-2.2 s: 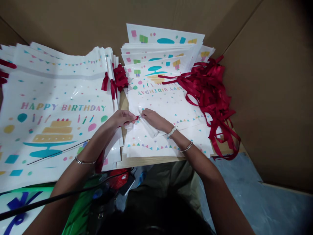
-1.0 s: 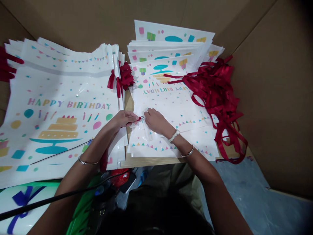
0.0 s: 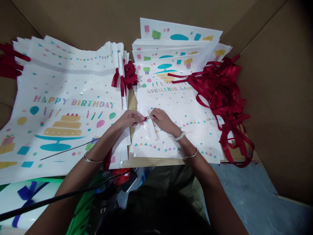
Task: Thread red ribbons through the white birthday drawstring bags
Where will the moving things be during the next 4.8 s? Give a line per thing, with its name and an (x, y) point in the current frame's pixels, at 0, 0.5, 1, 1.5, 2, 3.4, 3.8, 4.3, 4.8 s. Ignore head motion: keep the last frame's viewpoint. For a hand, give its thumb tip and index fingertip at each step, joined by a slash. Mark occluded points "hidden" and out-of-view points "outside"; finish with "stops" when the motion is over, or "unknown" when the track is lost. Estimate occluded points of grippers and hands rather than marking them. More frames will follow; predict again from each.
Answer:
white birthday drawstring bag: (172, 116) (172, 116) (172, 116) (172, 117) (173, 116) (177, 119) stops
red ribbon: (108, 160) (108, 160) (108, 160) (108, 159) (108, 160) (121, 146) (113, 151) (108, 139) (114, 139)
thin metal threading rod: (81, 146) (81, 145) (82, 143) (82, 143) (78, 144) (101, 136) (89, 141) hidden hidden
left hand: (146, 119)/(144, 120) (146, 119)/(144, 119) (145, 119)/(144, 119) (147, 119)/(144, 119) (146, 120)/(144, 121) (133, 125)/(127, 127) (122, 130)/(116, 132) (128, 121)/(122, 121) (140, 121)/(134, 122)
right hand: (152, 116)/(152, 120) (152, 116)/(152, 120) (152, 116)/(152, 120) (151, 116)/(152, 120) (151, 118)/(150, 120) (154, 126)/(149, 119) (154, 126)/(150, 119) (158, 121)/(153, 110) (158, 120)/(151, 109)

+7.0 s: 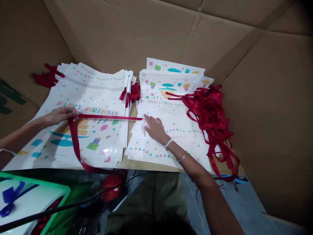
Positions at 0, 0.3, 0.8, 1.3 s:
red ribbon: (74, 131) (84, 130) (115, 141) (114, 139)
left hand: (84, 113)/(79, 119) (97, 113)/(90, 116) (143, 115)/(136, 117) (138, 116)/(132, 118)

